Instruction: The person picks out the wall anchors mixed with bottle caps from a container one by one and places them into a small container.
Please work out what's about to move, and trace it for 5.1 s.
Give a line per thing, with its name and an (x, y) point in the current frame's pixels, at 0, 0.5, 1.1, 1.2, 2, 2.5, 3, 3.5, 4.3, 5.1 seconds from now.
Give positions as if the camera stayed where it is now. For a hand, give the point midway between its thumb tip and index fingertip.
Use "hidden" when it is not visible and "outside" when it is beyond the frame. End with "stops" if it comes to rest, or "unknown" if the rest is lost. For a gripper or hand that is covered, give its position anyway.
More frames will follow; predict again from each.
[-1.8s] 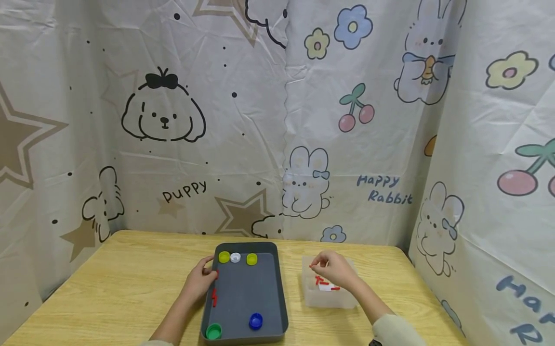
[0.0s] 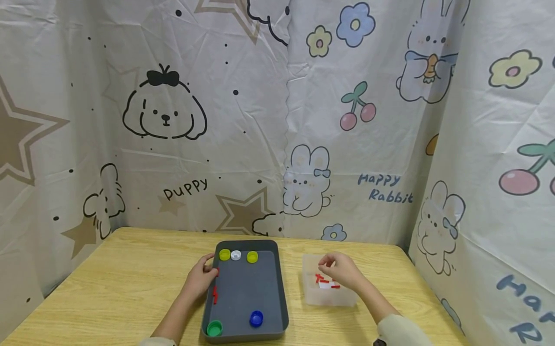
red plastic wall anchor: hidden hidden hidden hidden hidden (217, 272) (218, 272) (226, 268) (245, 265) (262, 263)
right hand: (318, 265) (293, 258) (257, 262) (252, 263) (223, 268) (219, 268) (220, 269) (227, 267) (244, 267) (261, 264)

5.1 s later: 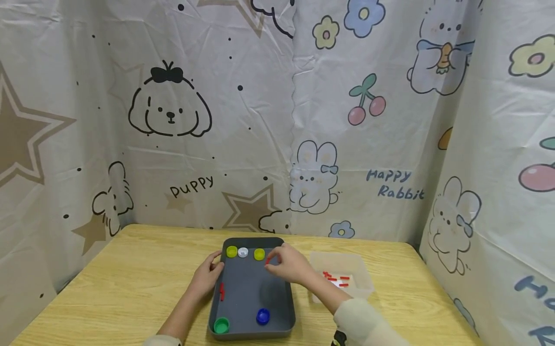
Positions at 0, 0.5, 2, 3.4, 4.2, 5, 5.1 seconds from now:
red plastic wall anchor: (268, 261) (281, 260) (326, 265) (351, 272) (353, 273) (349, 287) (349, 287)
right hand: (267, 263) (280, 261) (324, 265) (349, 270) stops

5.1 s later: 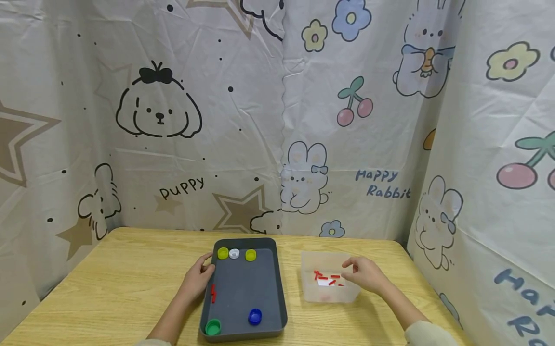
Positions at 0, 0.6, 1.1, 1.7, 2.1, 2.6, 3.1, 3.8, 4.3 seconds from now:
right hand: (340, 269) (329, 262) (317, 261) (297, 262) (284, 265) (280, 264) (269, 265) (249, 270) (233, 277)

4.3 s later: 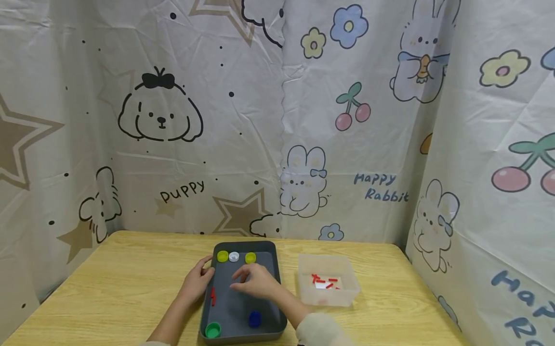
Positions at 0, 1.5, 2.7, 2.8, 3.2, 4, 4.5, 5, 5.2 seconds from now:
red plastic wall anchor: (213, 301) (213, 300) (215, 297) (217, 294) (226, 287) (243, 275) (252, 272) (261, 270) (265, 268)
right hand: (233, 280) (215, 296) (217, 296) (219, 294) (227, 287) (243, 276) (252, 272) (261, 271) (264, 269)

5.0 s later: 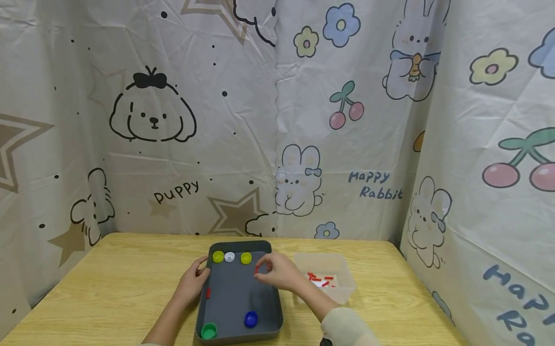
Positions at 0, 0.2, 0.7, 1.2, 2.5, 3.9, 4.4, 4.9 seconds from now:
red plastic wall anchor: (257, 270) (261, 268) (272, 267) (282, 266) (306, 266) (331, 267) (324, 279) (324, 279)
right hand: (256, 271) (260, 269) (271, 267) (281, 265) (304, 265) (328, 265) stops

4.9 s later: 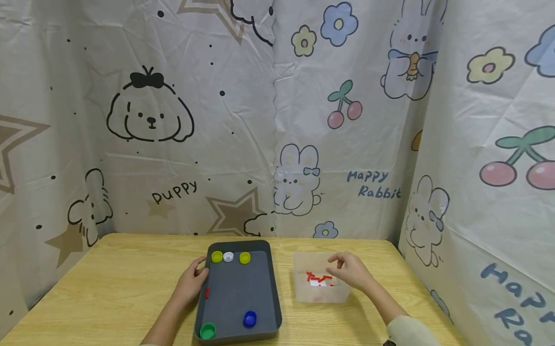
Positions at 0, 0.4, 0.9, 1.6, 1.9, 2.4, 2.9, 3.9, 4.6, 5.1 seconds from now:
right hand: (326, 263) (318, 258) (305, 255) (282, 258) (270, 261) (252, 269) (238, 277) (212, 289) stops

